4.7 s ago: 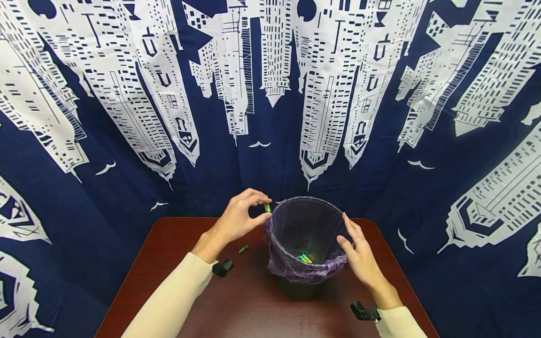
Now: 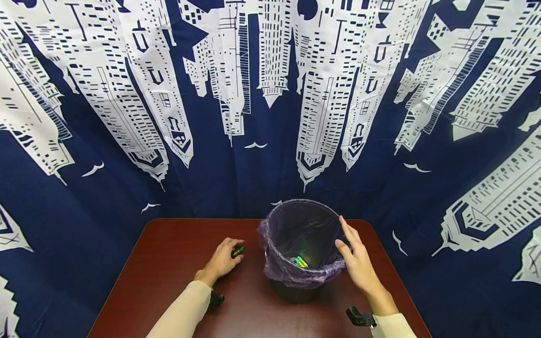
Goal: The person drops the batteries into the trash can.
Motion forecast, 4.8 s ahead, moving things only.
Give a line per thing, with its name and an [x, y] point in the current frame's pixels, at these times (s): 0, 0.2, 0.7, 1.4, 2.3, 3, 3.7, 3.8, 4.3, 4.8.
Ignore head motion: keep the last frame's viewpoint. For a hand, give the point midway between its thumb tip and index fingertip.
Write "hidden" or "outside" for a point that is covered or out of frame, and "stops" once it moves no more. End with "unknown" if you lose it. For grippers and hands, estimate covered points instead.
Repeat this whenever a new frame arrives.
green and yellow battery: [238, 252] [238, 252] [248, 258] [246, 263] [239, 265] [238, 255] [239, 237] [240, 235] [246, 225] [259, 220]
left hand: [249, 249] [249, 251] [252, 255] [257, 264] [249, 266] [248, 255] [249, 238] [250, 235] [255, 225] [267, 220]

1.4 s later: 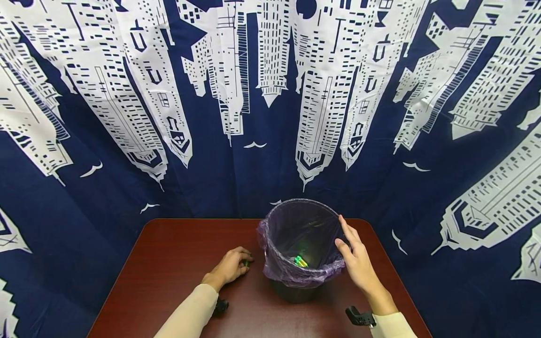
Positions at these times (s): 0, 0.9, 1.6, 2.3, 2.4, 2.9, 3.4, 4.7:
green and yellow battery: [246, 263] [238, 265] [238, 255] [239, 237] [240, 234] [245, 225] [258, 220] [290, 211]
left hand: [256, 264] [248, 266] [247, 255] [249, 237] [249, 235] [255, 225] [266, 220] [298, 212]

